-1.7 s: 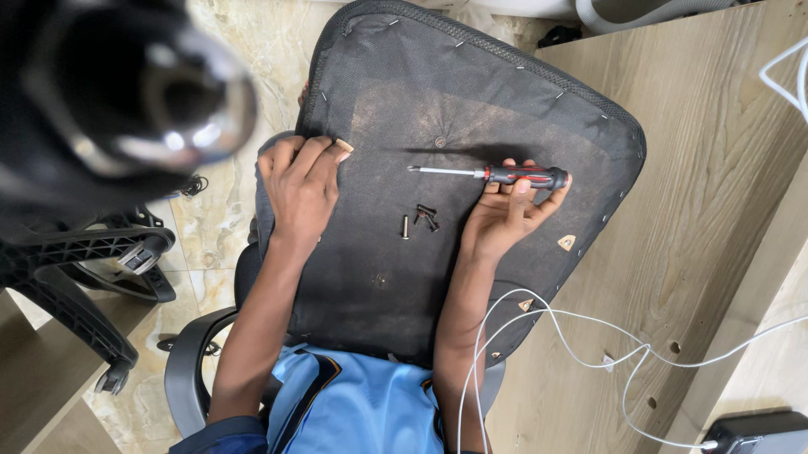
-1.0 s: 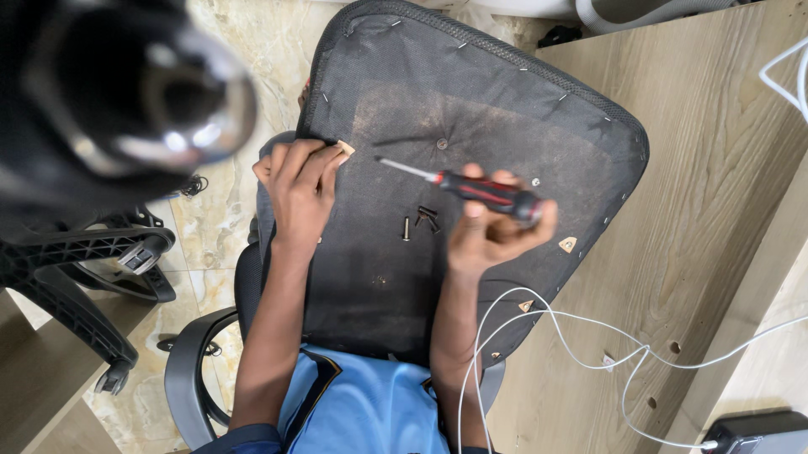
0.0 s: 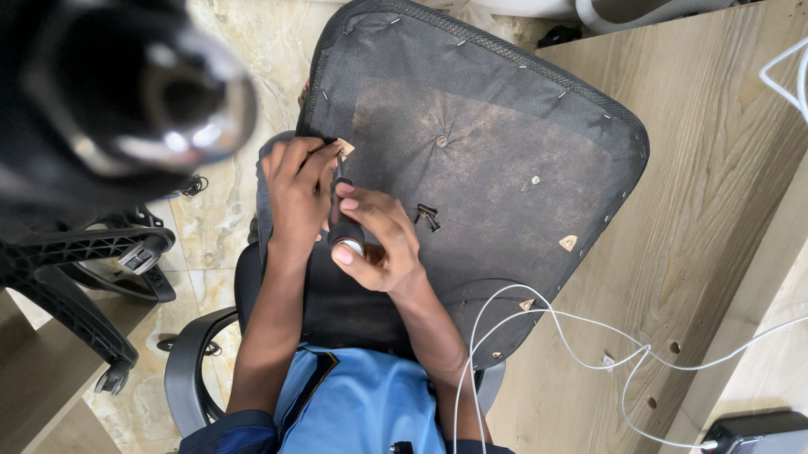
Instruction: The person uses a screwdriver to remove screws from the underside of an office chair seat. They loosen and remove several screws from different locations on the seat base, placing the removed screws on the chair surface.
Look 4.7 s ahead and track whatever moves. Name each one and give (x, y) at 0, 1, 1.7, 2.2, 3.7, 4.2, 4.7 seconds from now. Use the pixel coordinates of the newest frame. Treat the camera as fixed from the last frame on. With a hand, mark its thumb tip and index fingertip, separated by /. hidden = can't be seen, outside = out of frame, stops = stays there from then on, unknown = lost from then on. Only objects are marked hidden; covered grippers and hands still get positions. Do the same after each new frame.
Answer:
red and black screwdriver: (345, 214) (331, 229) (358, 214) (349, 224) (365, 215) (375, 203) (353, 218)
left hand: (335, 159)/(339, 144) (209, 124)/(225, 110) (223, 113)/(243, 100) (224, 112)/(245, 101) (228, 121)/(238, 98) (379, 230)/(359, 191) (353, 196)/(346, 178)
right hand: (332, 246)/(354, 207) (319, 266)/(333, 206) (346, 232)/(365, 244) (328, 229)/(347, 270) (361, 249)/(372, 199) (380, 221)/(401, 215) (350, 233)/(352, 232)

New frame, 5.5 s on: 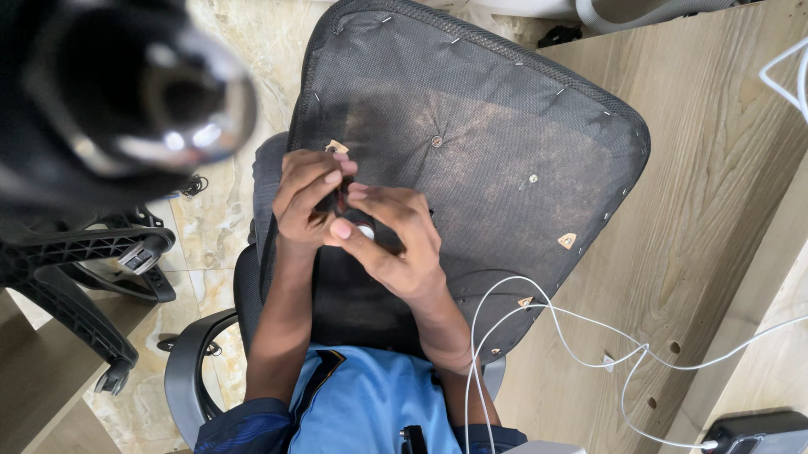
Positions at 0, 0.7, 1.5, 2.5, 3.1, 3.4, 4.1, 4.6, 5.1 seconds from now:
red and black screwdriver: (348, 208) (343, 208) (341, 198) (353, 205) (332, 183) (311, 197) (317, 210) (336, 206) (345, 205)
black fabric chair seat: (446, 188) (449, 189) (447, 188) (447, 188) (423, 179) (421, 178) (434, 182) (439, 180) (443, 190)
small dark screw: (332, 150) (336, 150) (333, 149) (333, 150) (302, 154) (299, 153) (314, 152) hidden hidden
left hand: (353, 189)/(341, 172) (217, 132)/(237, 113) (260, 117)/(272, 111) (268, 132)/(287, 128) (243, 134)/(258, 135) (243, 134)/(258, 138) (268, 130)/(285, 126) (301, 119)/(313, 118) (312, 125)/(323, 125)
right hand: (328, 233)/(331, 224) (335, 226)/(345, 182) (327, 210)/(342, 216) (346, 232)/(362, 189) (333, 202)/(353, 202) (307, 223)/(307, 220) (314, 234)/(322, 185) (326, 226)/(337, 176) (336, 216)/(340, 216)

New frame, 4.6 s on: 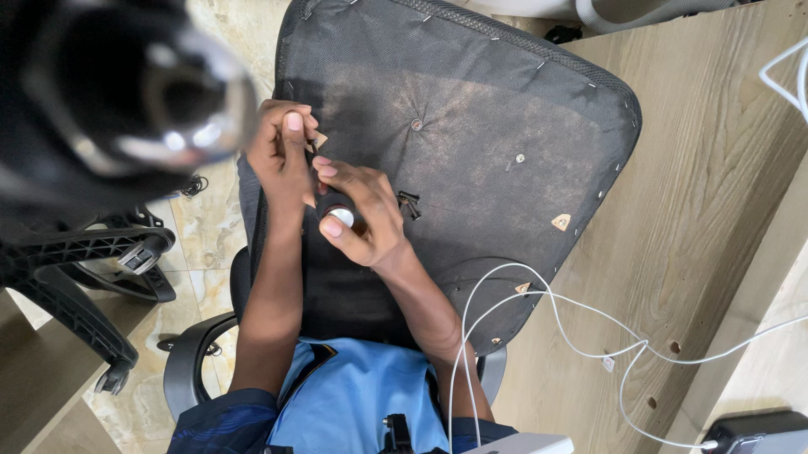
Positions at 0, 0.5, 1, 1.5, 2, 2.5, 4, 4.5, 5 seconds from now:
red and black screwdriver: (330, 198) (338, 196) (331, 210) (343, 209) (340, 199) (333, 210) (334, 205) (326, 209) (327, 217)
left hand: (296, 114)/(308, 113) (307, 120)/(318, 121) (320, 120)/(329, 121) (331, 121)/(335, 120) (325, 118)/(330, 119) stops
right hand: (320, 218)/(330, 169) (330, 208)/(332, 205) (325, 239)/(339, 189) (337, 237)/(347, 187) (324, 209)/(342, 217) (324, 232)/(332, 186) (330, 237)/(355, 189) (302, 233)/(320, 251) (318, 255)/(325, 202)

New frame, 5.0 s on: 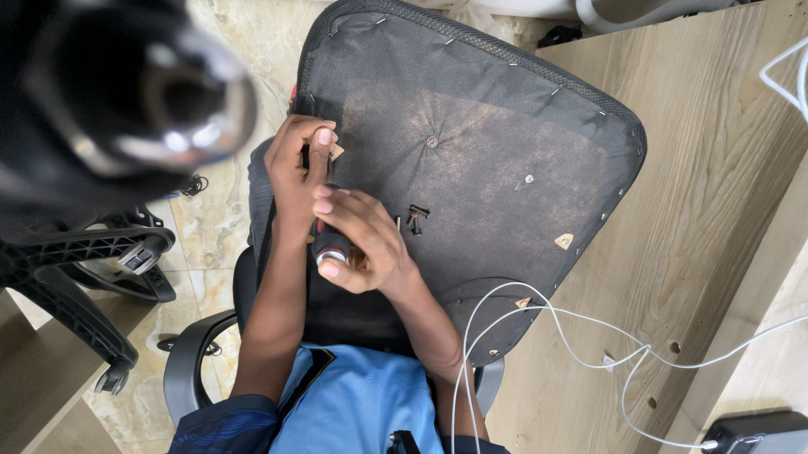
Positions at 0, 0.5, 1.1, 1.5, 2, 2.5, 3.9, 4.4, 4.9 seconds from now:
red and black screwdriver: (330, 227) (344, 214) (340, 218) (346, 213) (349, 216) (362, 214) (342, 224) stops
left hand: (324, 126)/(329, 128) (328, 127)/(331, 128) (326, 126)/(331, 128) (280, 121)/(295, 121) (257, 120)/(267, 110) (259, 115)/(272, 111) (276, 116)/(296, 115) stops
right hand: (320, 264)/(328, 212) (338, 254)/(356, 203) (333, 254)/(354, 204) (341, 240)/(360, 197) (345, 256)/(350, 206) (342, 238)/(375, 224) (333, 263)/(352, 212) (333, 258)/(349, 207) (339, 265)/(351, 211)

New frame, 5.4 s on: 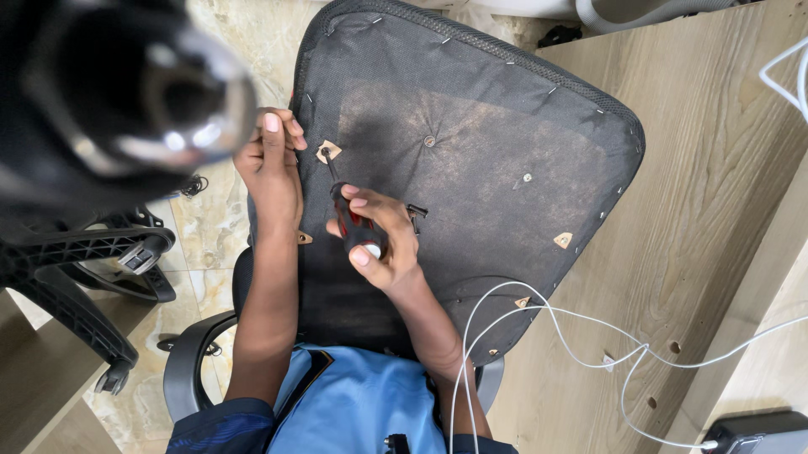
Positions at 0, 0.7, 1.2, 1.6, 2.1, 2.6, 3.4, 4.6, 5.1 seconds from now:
red and black screwdriver: (350, 212) (353, 213) (350, 217) (337, 224) (357, 212) (352, 219) (338, 218) (348, 210) (340, 218)
left hand: (271, 117)/(292, 118) (276, 116)/(294, 115) (271, 115)/(292, 114) (264, 117)/(287, 118) (256, 127)/(275, 124) (259, 123)/(275, 117) (261, 119)/(279, 116) (334, 192)/(351, 174) (363, 202)/(354, 178)
right hand: (351, 241)/(358, 194) (349, 253)/(367, 205) (351, 252)/(349, 204) (329, 273)/(332, 254) (366, 238)/(369, 206) (342, 257)/(374, 233) (316, 244)/(337, 244) (334, 231)/(339, 239) (345, 249)/(363, 204)

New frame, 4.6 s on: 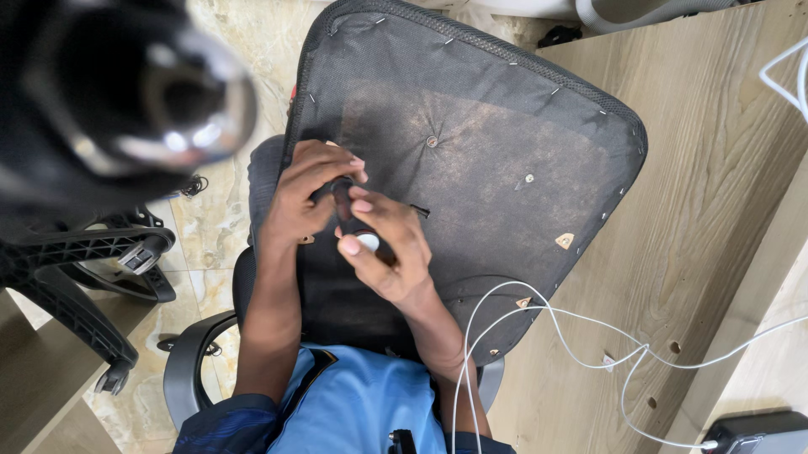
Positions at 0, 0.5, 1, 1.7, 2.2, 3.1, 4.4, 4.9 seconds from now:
red and black screwdriver: (350, 209) (341, 217) (346, 217) (353, 214) (444, 216) (436, 196) (424, 189) (452, 199)
black fabric chair seat: (442, 188) (442, 188) (442, 188) (444, 187) (440, 184) (410, 174) stops
small dark screw: hidden hidden (328, 151) (329, 150) (283, 154) stops
left hand: (335, 192)/(352, 173) (364, 201)/(356, 177) (257, 184)/(286, 130) (229, 132)/(243, 115) (273, 143)/(283, 130) (354, 185)/(359, 171) (271, 154)/(278, 139) (378, 142)/(371, 125)
right hand: (336, 230)/(341, 237) (347, 248)/(365, 203) (339, 252)/(352, 202) (334, 248)/(363, 246) (451, 235)/(522, 233) (409, 176)/(427, 146) (413, 183)/(441, 153) (447, 212)/(495, 208)

